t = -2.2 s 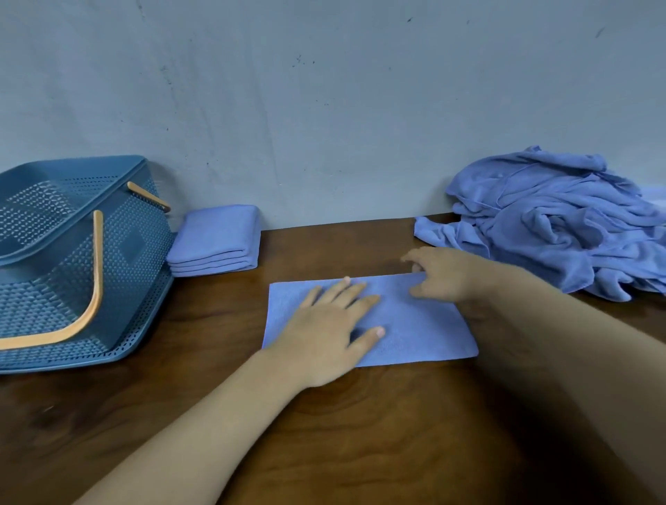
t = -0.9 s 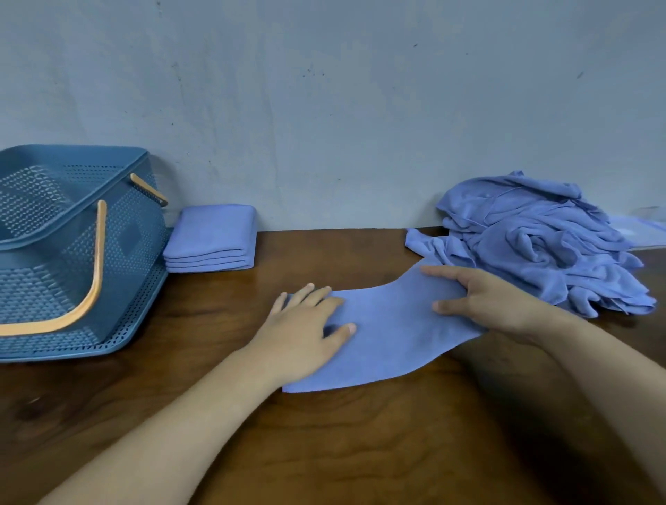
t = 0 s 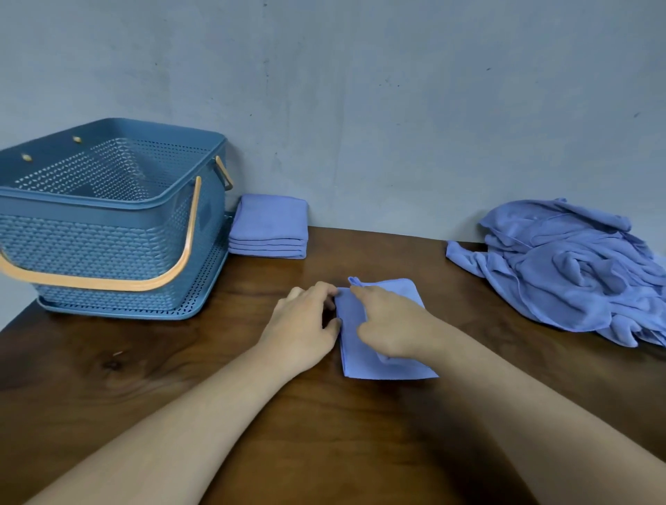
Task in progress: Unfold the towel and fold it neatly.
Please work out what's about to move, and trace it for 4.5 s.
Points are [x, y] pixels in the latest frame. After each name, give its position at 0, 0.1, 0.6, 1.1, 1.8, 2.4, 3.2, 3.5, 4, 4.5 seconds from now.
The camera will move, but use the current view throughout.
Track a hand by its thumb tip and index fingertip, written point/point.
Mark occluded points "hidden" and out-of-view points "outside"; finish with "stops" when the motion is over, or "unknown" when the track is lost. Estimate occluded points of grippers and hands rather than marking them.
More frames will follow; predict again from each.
blue towel: [383, 333] [381, 334] [385, 332] [387, 331] [388, 329] [394, 332] [406, 331] [397, 330] [427, 310] [403, 310]
left hand: [338, 318]/[339, 292] [338, 319]/[339, 292] [325, 305]/[336, 284] [337, 298]/[345, 284] [384, 327]/[367, 289] [376, 313]/[346, 281] [374, 304]/[369, 264] [367, 301]/[371, 285] [400, 271]/[413, 253] [349, 307]/[354, 252]
right hand: [378, 324]/[362, 299] [374, 323]/[356, 292] [393, 282]/[374, 261] [380, 337]/[376, 292] [391, 341]/[387, 297] [388, 352]/[385, 295] [391, 351]/[389, 294] [394, 349]/[390, 293] [426, 301]/[422, 270] [410, 309]/[417, 266]

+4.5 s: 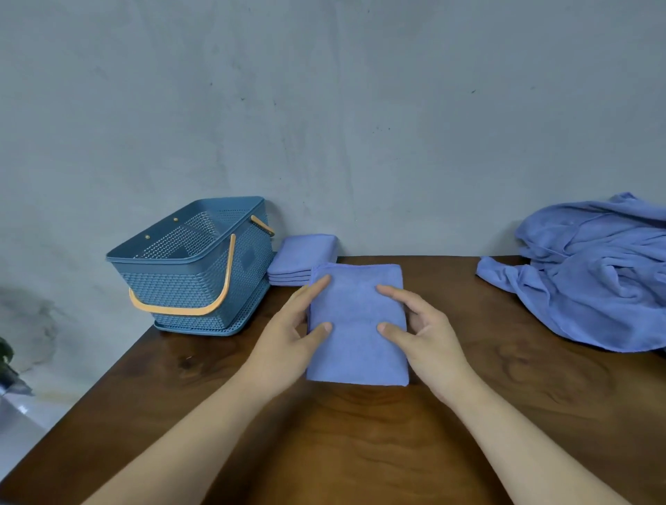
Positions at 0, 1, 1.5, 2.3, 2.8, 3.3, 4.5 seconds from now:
blue towel: [358, 325] [307, 247] [310, 247] [302, 248] stops
blue towel with Yoga Fitness logo: hidden hidden hidden [564, 293] [590, 296] [540, 311] [437, 353]
left hand: [325, 324]/[325, 280] [285, 245]/[290, 226] [294, 239]/[291, 232] [440, 315]/[445, 309] [438, 321]/[443, 313] [429, 307]/[436, 300] [424, 311]/[420, 311]
right hand: [379, 324]/[380, 287] [316, 242]/[319, 226] [322, 235]/[330, 223] [534, 272]/[541, 253] [591, 262]/[598, 258] [517, 273]/[525, 287] [446, 331]/[439, 315]

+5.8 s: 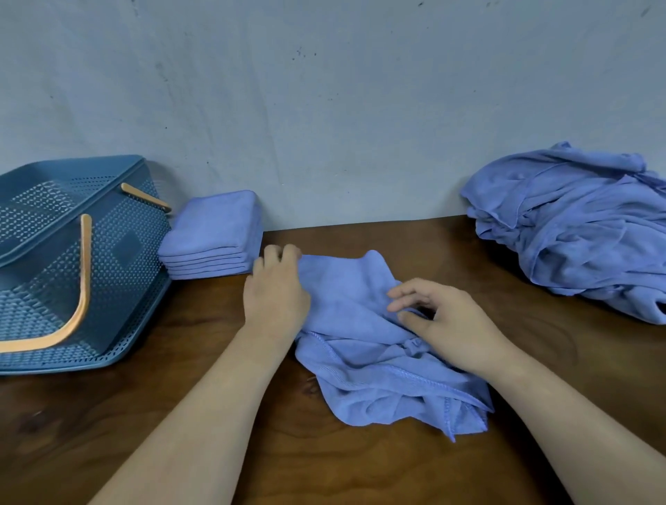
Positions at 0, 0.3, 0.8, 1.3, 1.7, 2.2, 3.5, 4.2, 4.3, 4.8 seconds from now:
blue towel with Yoga Fitness logo: [375, 346] [380, 343] [378, 338] [376, 337] [364, 323] [358, 299] [368, 389] [381, 428] [378, 440] [377, 475]
left hand: [286, 286]/[298, 259] [335, 286]/[327, 266] [333, 287]/[320, 260] [313, 274]/[313, 286] [318, 274]/[318, 284] [335, 289]/[343, 288] [248, 416]/[289, 408] outside outside outside
right hand: [405, 312]/[393, 299] [405, 275]/[406, 273] [420, 243]/[426, 247] [417, 274]/[409, 283] [405, 266]/[393, 270] [378, 294]/[375, 297] [476, 405]/[455, 416] outside outside outside

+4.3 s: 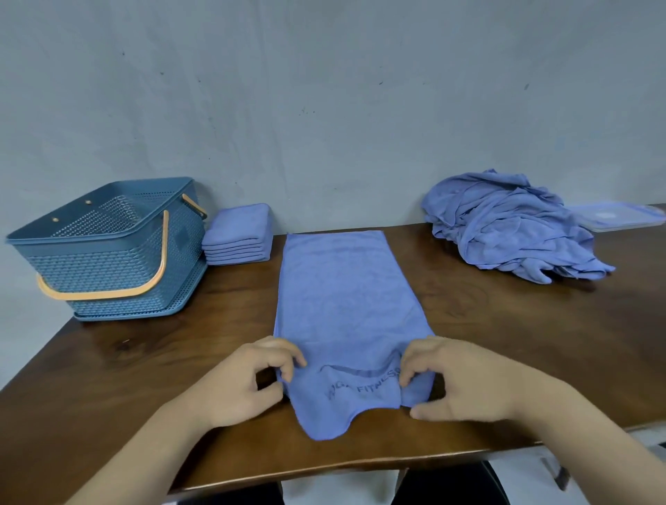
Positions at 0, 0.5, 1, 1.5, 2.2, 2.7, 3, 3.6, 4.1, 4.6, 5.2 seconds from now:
blue towel with Yoga Fitness logo: [350, 323] [348, 335] [344, 336] [346, 343] [347, 346] [347, 335] [356, 346] [351, 308] [353, 325] [353, 320] [351, 317]
left hand: [277, 383]/[286, 384] [243, 390]/[255, 390] [311, 382]/[314, 341] [304, 409]/[310, 365] [261, 459]/[264, 456] [262, 409]/[266, 422] [267, 355]/[265, 382] [294, 253]/[291, 264] [304, 264]/[299, 253] [289, 253]/[292, 246] [333, 287]/[327, 267]
right hand: [417, 404]/[408, 387] [461, 392]/[461, 390] [386, 367]/[381, 331] [419, 419]/[402, 368] [458, 413]/[454, 419] [450, 350]/[451, 369] [452, 323]/[449, 344] [400, 252]/[400, 256] [391, 261]/[388, 253] [397, 249]/[391, 246] [364, 281]/[365, 260]

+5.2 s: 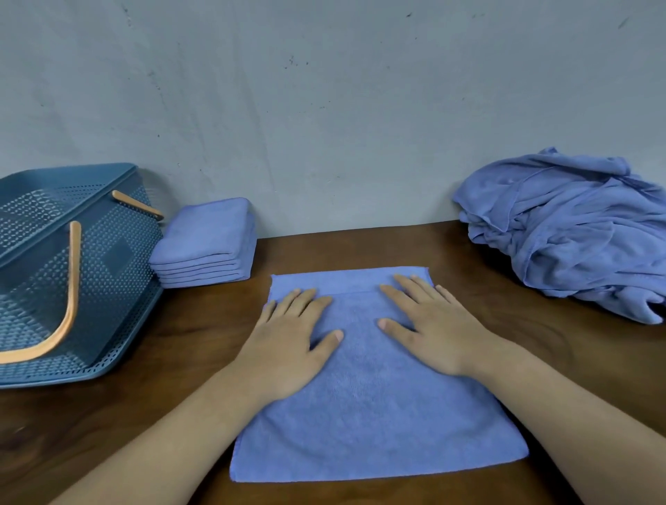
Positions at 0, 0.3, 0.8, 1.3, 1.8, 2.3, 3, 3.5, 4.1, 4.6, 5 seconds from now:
blue towel with Yoga Fitness logo: [366, 373] [373, 413] [376, 415] [376, 417] [376, 417] [371, 396] [373, 394] [372, 396] [372, 391] [370, 394] [376, 398]
left hand: [339, 330]/[330, 294] [341, 370]/[330, 319] [267, 324]/[275, 304] [271, 337]/[266, 338] [270, 335]/[263, 342] [273, 303]/[265, 291] [272, 318]/[284, 303] [284, 321]/[278, 294] [348, 333]/[341, 296] [338, 422]/[327, 352] [311, 450]/[298, 370]
right hand: [384, 319]/[383, 283] [395, 355]/[392, 306] [431, 319]/[420, 301] [447, 319]/[441, 316] [444, 319]/[447, 322] [431, 295]/[430, 281] [446, 313]/[431, 299] [386, 346]/[375, 304] stops

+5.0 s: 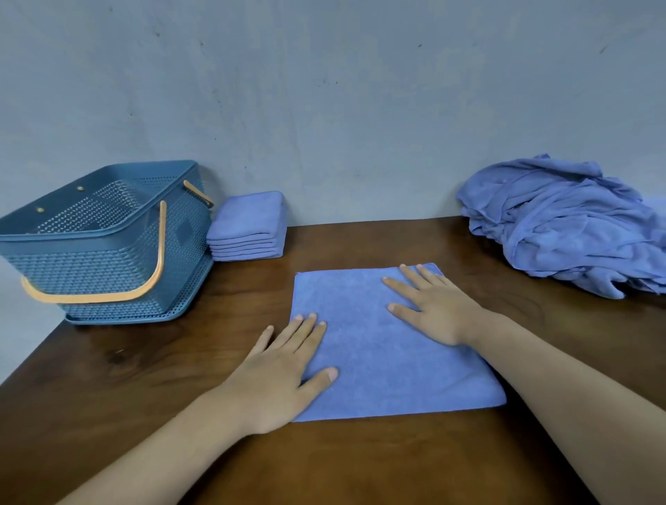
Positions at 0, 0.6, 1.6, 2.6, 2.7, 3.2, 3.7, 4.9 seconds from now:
blue towel with Yoga Fitness logo: [383, 342] [376, 341] [380, 338] [378, 343] [379, 343] [378, 339] [380, 340] [380, 311]
left hand: [335, 367]/[324, 317] [339, 294]/[321, 266] [388, 383]/[379, 327] [399, 426]/[391, 415] [398, 421]/[388, 420] [398, 394]/[387, 399] [327, 415]/[333, 401] [279, 296]/[283, 289]
right hand: [393, 306]/[386, 276] [391, 304]/[385, 275] [400, 382]/[387, 339] [429, 426]/[413, 411] [425, 429]/[413, 414] [413, 416]/[413, 406] [475, 404]/[461, 390] [477, 287]/[461, 281]

